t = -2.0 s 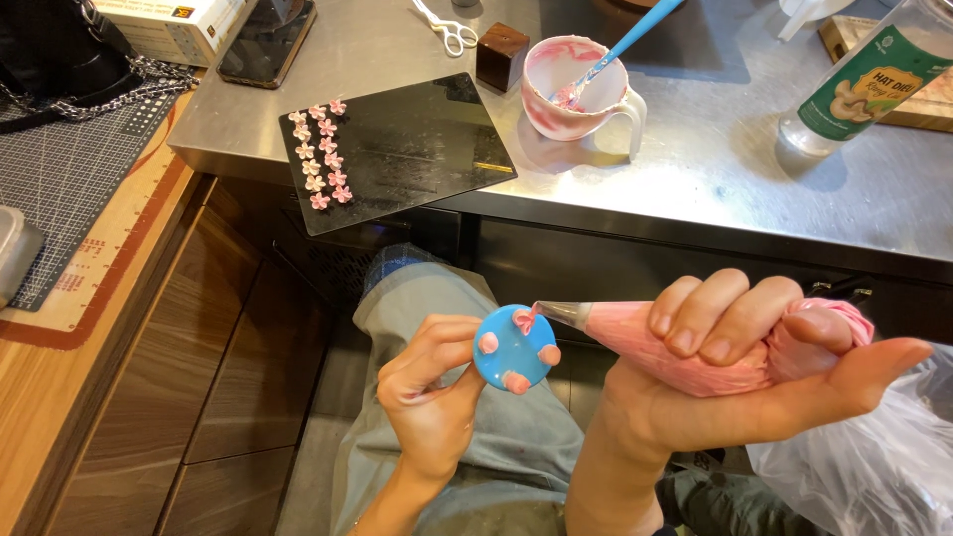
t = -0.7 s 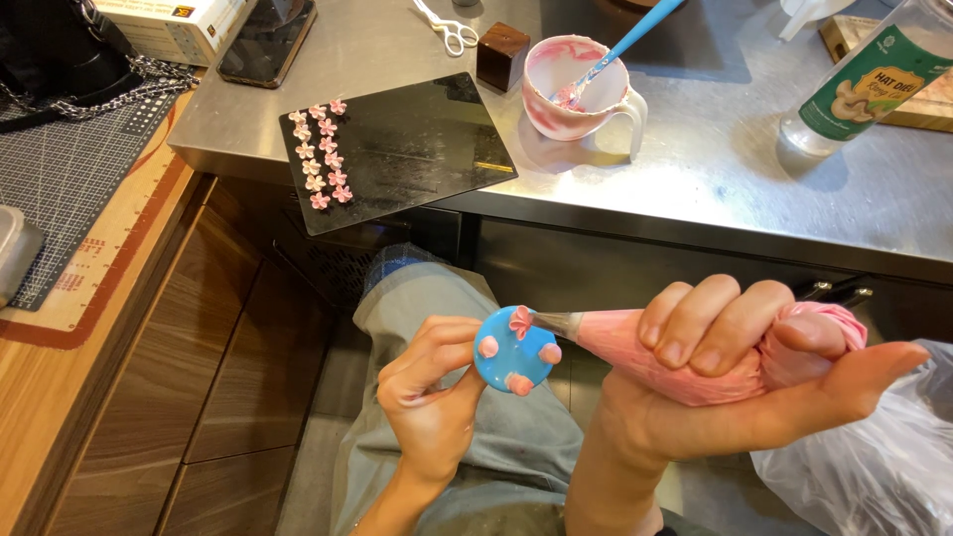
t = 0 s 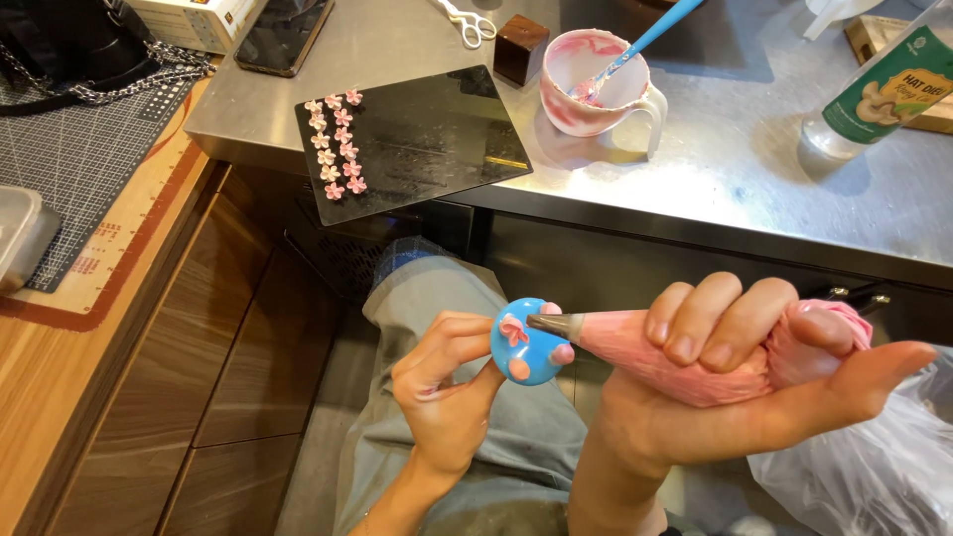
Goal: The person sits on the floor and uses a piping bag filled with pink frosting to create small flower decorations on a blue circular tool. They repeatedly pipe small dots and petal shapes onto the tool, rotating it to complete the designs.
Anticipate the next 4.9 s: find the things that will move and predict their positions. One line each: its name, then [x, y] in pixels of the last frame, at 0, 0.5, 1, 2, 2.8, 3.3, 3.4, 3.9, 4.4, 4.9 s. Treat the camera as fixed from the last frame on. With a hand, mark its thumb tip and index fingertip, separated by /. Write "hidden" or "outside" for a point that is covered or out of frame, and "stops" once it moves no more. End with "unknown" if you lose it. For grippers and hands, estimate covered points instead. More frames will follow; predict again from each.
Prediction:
pink frosting piping bag: [697, 357] [682, 359] [688, 356] [680, 360] [736, 406] [679, 368] [675, 368] [663, 366] [676, 367] [666, 367]
blue round flower nail: [530, 341] [530, 341] [529, 340] [530, 340] [514, 326] [509, 318] stops
left hand: [519, 343]/[514, 348] [520, 344]/[513, 350] [522, 344]/[511, 347] [521, 343]/[511, 347] [502, 336]/[498, 328] [499, 328]/[496, 329] [497, 328]/[493, 330] stops
right hand: [907, 375]/[796, 328] [889, 378]/[752, 336] [891, 371]/[767, 325] [880, 380]/[758, 328] [951, 451]/[883, 410] [902, 391]/[758, 347] [887, 394]/[747, 347] [872, 389]/[724, 370] [884, 402]/[751, 334] [872, 394]/[755, 333]

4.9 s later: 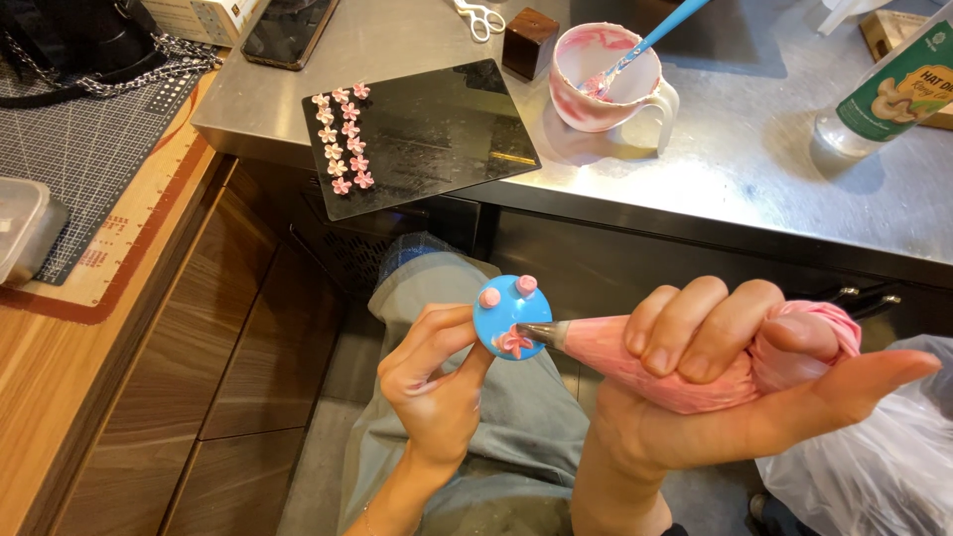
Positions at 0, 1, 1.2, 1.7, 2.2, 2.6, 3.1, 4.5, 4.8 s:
pink frosting piping bag: [682, 363] [702, 394] [743, 399] [672, 372] [673, 367] [676, 362] [672, 361] [709, 372] [699, 368]
blue round flower nail: [512, 316] [506, 317] [501, 314] [496, 312] [494, 309] [495, 310] [494, 310] [487, 328] [488, 326]
left hand: [502, 326]/[497, 329] [497, 328]/[492, 332] [494, 325]/[486, 332] [491, 321]/[484, 320] [487, 320]/[481, 321] [487, 322]/[482, 324] [485, 322]/[482, 323] [481, 336]/[463, 337] [479, 328]/[471, 332]
right hand: [897, 394]/[777, 330] [936, 425]/[825, 377] outside/[883, 380] [891, 404]/[755, 339] [887, 400]/[751, 339] [885, 396]/[746, 344] [883, 390]/[738, 358] [924, 444]/[770, 396] [912, 430]/[776, 346]

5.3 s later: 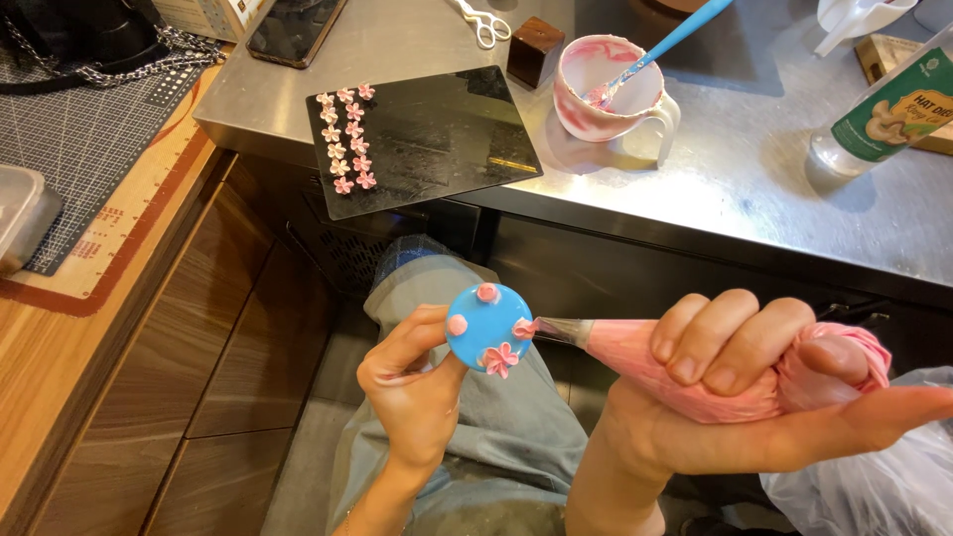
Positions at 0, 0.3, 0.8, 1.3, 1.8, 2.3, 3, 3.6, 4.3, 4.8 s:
pink frosting piping bag: [710, 371] [711, 371] [706, 372] [707, 373] [750, 406] [743, 368] [728, 365] [727, 361] [721, 364] [739, 397]
blue round flower nail: [490, 328] [493, 330] [494, 331] [491, 330] [480, 318] [519, 348] stops
left hand: [477, 325]/[478, 333] [480, 329]/[479, 335] [484, 331]/[481, 339] [479, 329]/[478, 339] [475, 337]/[464, 316] [502, 345]/[501, 354] stops
right hand: [920, 436]/[804, 355] [913, 439]/[826, 350] [911, 442]/[804, 353] [914, 440]/[790, 357] outside/[908, 411] outside/[867, 350] [936, 425]/[834, 337] [943, 424]/[832, 328] [939, 430]/[826, 338] [952, 473]/[874, 406]

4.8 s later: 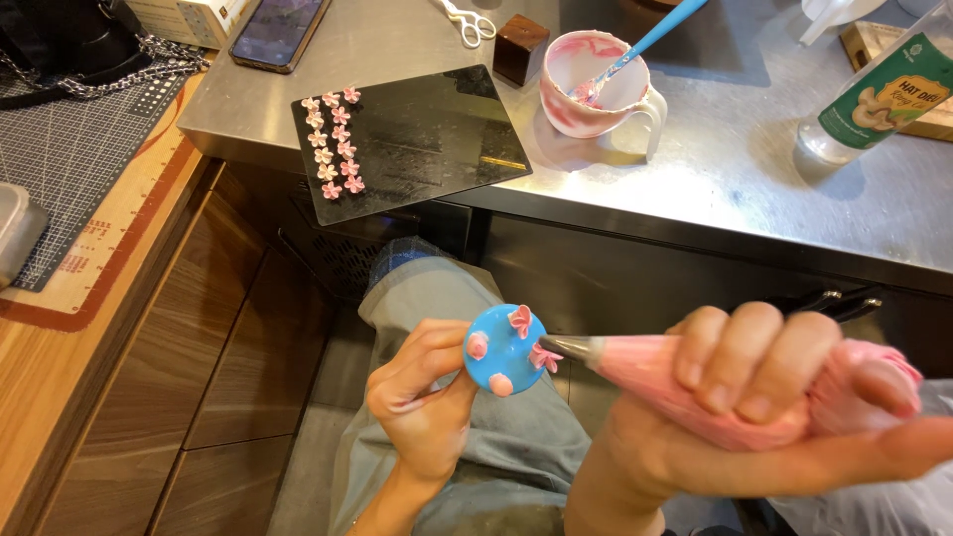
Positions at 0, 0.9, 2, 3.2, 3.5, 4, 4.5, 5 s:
pink frosting piping bag: [722, 390] [675, 360] [672, 363] [500, 294] [503, 294] [564, 285] [585, 337] [584, 371]
blue round flower nail: [506, 348] [517, 347] [518, 348] [464, 252] [466, 250] [412, 205] [474, 218] [476, 224]
left hand: [491, 348]/[488, 354] [500, 342]/[496, 360] [498, 342]/[496, 362] [468, 268]/[438, 260] [471, 270]/[440, 259] [409, 239]/[392, 215] [479, 239]/[456, 243] [477, 243]/[466, 245]
right hand: [932, 459]/[853, 395] [880, 409]/[738, 382] [876, 419]/[763, 334] [489, 262]/[485, 265] [485, 263]/[492, 262] [626, 209]/[594, 231] [726, 289]/[661, 299] [722, 404]/[607, 379]

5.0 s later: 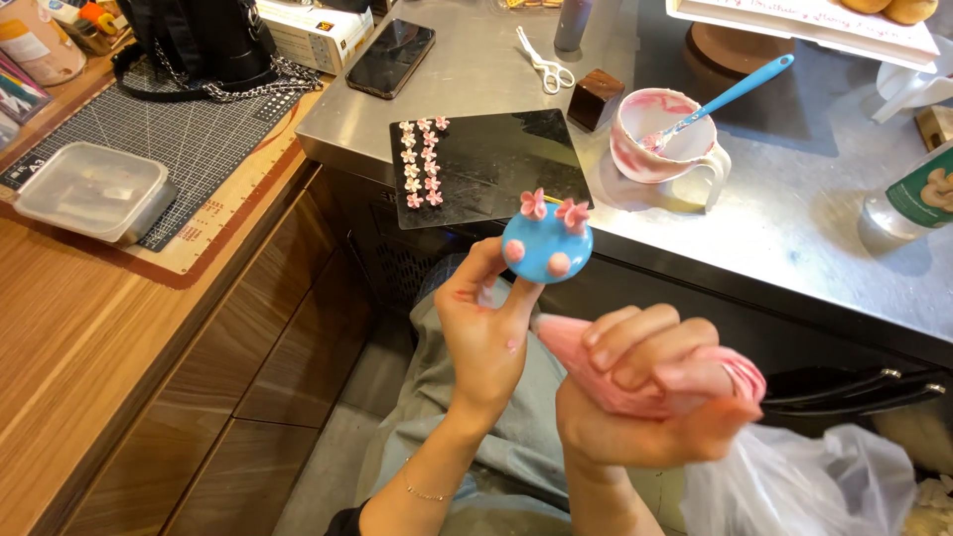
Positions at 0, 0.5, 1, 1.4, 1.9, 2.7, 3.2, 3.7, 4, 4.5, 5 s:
pink frosting piping bag: [633, 372] [753, 393] [756, 406] [728, 399] [712, 399] [715, 395] [709, 395] [708, 396] [708, 398] [749, 415] [710, 401]
blue round flower nail: [546, 243] [522, 322] [556, 349] [561, 350] [559, 349] [558, 347] [556, 346] [553, 344] [552, 344] [536, 344] [527, 340]
left hand: [546, 258]/[534, 260] [512, 331]/[511, 332] [541, 351]/[538, 355] [538, 349]/[545, 360] [538, 348]/[542, 360] [537, 349]/[541, 360] [536, 349]/[540, 359] [534, 347]/[537, 358] [532, 347]/[534, 357] [525, 349]/[518, 349] [514, 346]/[511, 351]
right hand: [756, 411]/[652, 384] [944, 450]/[864, 394] [944, 465]/[845, 415] [919, 441]/[811, 395] [905, 434]/[786, 393] [905, 437]/[790, 379] [895, 431]/[787, 380] [899, 433]/[788, 379] [900, 436]/[792, 382] [936, 471]/[869, 421] [903, 430]/[808, 386]

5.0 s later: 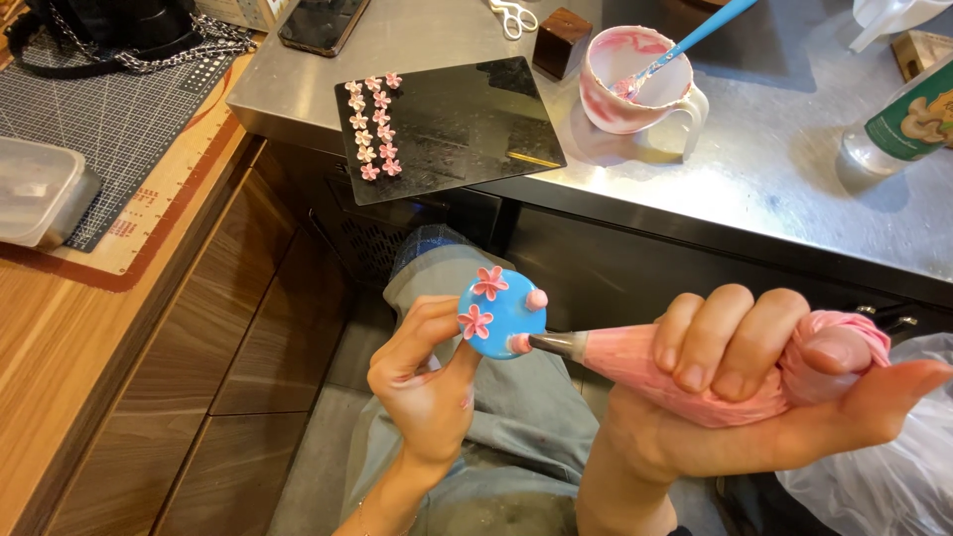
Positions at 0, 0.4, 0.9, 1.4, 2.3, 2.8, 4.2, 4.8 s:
pink frosting piping bag: [704, 377] [710, 375] [711, 369] [708, 368] [726, 400] [738, 374] [739, 365] [738, 365]
blue round flower nail: [502, 314] [502, 314] [502, 314] [501, 314] [494, 315] [492, 296] [502, 326] [506, 330]
left hand: [488, 322]/[485, 328] [488, 323]/[484, 329] [491, 321]/[485, 327] [490, 322]/[483, 326] [483, 326]/[476, 326] [493, 309]/[485, 307] [486, 331]/[482, 336] [494, 333]/[487, 341]
right hand: [925, 398]/[819, 357] [928, 399]/[831, 353] [927, 400]/[836, 341] [919, 399]/[836, 343] outside/[880, 398] outside/[857, 357] outside/[837, 364] outside/[859, 351]

